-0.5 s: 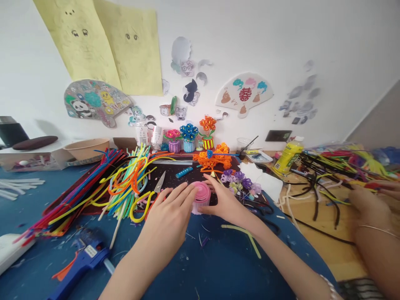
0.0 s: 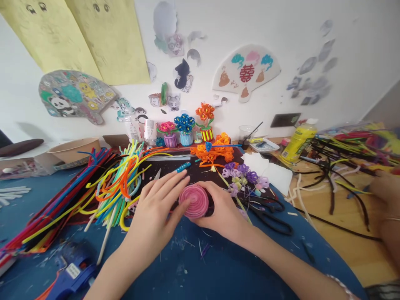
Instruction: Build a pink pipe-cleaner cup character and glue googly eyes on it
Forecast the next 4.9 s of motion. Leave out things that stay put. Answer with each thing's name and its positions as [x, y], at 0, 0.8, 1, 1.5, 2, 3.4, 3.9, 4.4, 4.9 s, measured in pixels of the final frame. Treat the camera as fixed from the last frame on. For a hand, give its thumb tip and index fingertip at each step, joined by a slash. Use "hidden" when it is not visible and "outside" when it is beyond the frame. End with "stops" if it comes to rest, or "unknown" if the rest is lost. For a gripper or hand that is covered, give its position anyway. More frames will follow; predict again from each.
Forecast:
pink pipe-cleaner spiral lid: [194, 201] [192, 204] [191, 204] [193, 199] [191, 202] [187, 197] [186, 197] [187, 196] [189, 195]
pink pipe-cleaner cup: [195, 210] [193, 213] [192, 213] [194, 208] [193, 210] [186, 211] [185, 209] [187, 206] [189, 206]
left hand: [188, 203]/[193, 183] [193, 206]/[192, 185] [190, 205]/[191, 184] [189, 202]/[194, 190] [188, 198]/[194, 190] [122, 222]/[132, 218] [140, 211]/[140, 211] [155, 210]/[158, 206] [166, 214]/[176, 202]
right hand: [193, 218]/[193, 189] [192, 218]/[191, 188] [192, 219]/[191, 191] [189, 219]/[192, 190] [191, 217]/[191, 192] [192, 219]/[178, 196] [195, 220]/[179, 197] [200, 214]/[185, 191] [200, 212]/[189, 187]

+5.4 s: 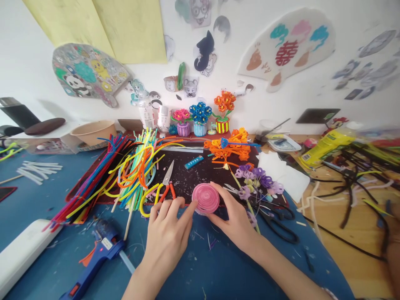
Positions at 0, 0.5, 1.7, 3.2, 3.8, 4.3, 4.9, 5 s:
left hand: [186, 212]/[197, 202] [187, 210]/[199, 200] [184, 205]/[197, 196] [208, 190]/[204, 194] [211, 191]/[203, 194] [205, 188]/[201, 191] stops
right hand: [210, 210]/[211, 185] [211, 211]/[204, 196] [210, 210]/[209, 188] [208, 215]/[213, 186] stops

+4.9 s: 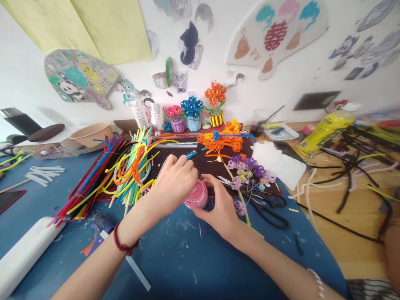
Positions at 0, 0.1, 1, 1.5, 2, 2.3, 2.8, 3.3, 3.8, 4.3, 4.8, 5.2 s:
left hand: [193, 178]/[189, 183] [193, 178]/[190, 183] [181, 192]/[188, 191] [190, 185]/[192, 185] [194, 179]/[193, 180] [191, 182]/[188, 183] [194, 177]/[190, 183] [195, 178]/[192, 182] [202, 197]/[202, 188] [200, 195]/[203, 189] [183, 191]/[188, 187] [186, 198]/[193, 193]
right hand: [194, 204]/[202, 177] [193, 204]/[202, 177] [192, 203]/[197, 180] [195, 206]/[197, 181] [195, 203]/[198, 182] [194, 202]/[198, 182] [194, 204]/[198, 181] [194, 203]/[198, 180] [196, 203]/[199, 179] [198, 203]/[199, 180] [202, 209]/[210, 177] [210, 205]/[205, 187]

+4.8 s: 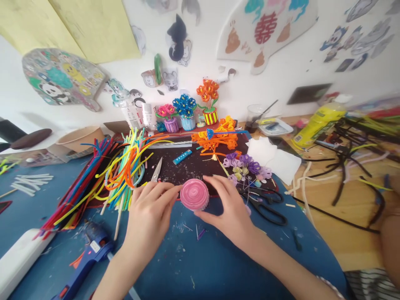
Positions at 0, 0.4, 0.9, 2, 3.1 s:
left hand: [176, 193]/[182, 189] [180, 201]/[187, 195] [187, 195]/[185, 194] [189, 191]/[182, 199] [188, 189]/[194, 182]
right hand: [197, 210]/[204, 178] [205, 206]/[199, 188] [196, 208]/[203, 168] [198, 207]/[198, 169] [199, 201]/[197, 175]

